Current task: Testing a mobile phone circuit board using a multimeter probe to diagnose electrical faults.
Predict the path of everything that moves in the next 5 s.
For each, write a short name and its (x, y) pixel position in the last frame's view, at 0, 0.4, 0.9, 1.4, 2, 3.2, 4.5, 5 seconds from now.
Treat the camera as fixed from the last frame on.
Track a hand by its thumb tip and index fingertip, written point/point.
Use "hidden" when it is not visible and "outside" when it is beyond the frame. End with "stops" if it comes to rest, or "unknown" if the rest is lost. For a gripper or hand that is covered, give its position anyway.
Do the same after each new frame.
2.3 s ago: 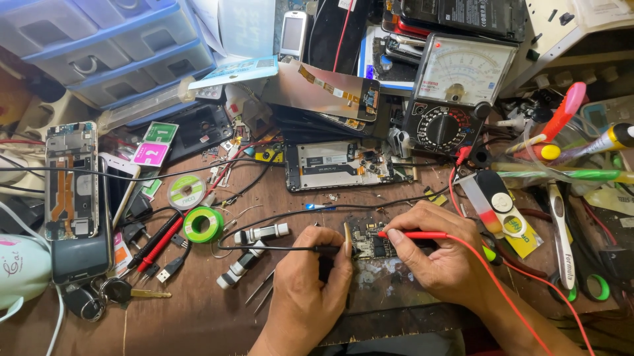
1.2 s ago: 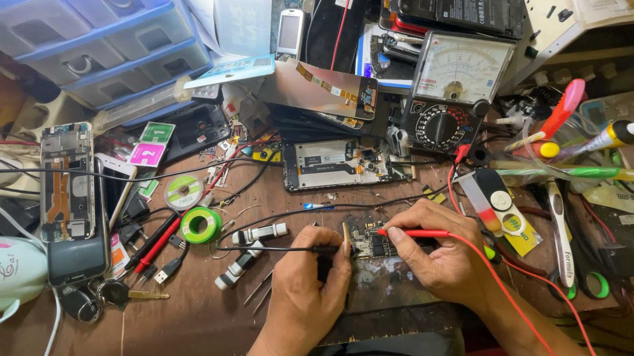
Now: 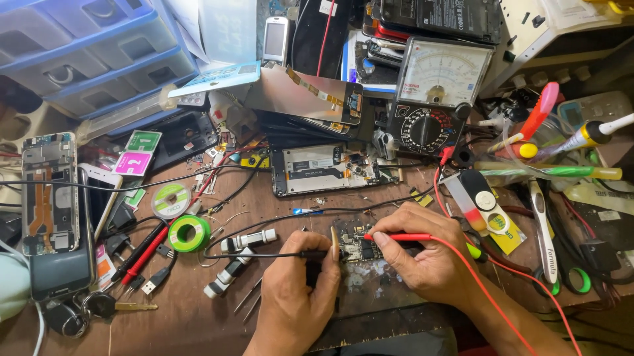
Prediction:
red multimeter probe: (400, 237) (397, 234) (400, 228) (395, 218) (393, 223) stops
right hand: (378, 232)/(375, 236) (377, 229)/(373, 235) (378, 226)/(376, 233) (376, 217)/(374, 225) (373, 221)/(375, 230) stops

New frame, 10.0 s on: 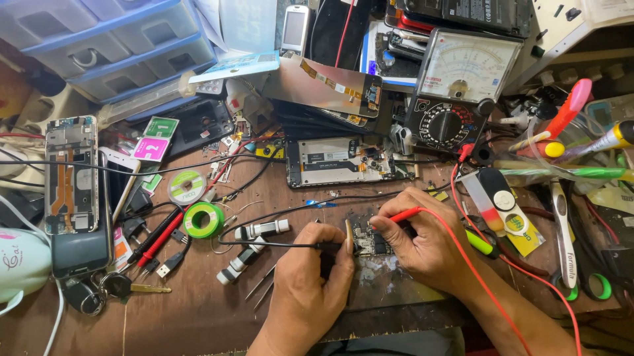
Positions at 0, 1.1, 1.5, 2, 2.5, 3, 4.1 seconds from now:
red multimeter probe: (400, 216) (433, 229) (432, 230) (424, 230) (436, 220) (422, 226) (421, 227)
right hand: (377, 221)/(382, 223) (409, 222)/(410, 231) (407, 224)/(410, 232) (401, 224)/(401, 231) (417, 213)/(411, 223) (401, 219)/(400, 227) (400, 221)/(398, 228)

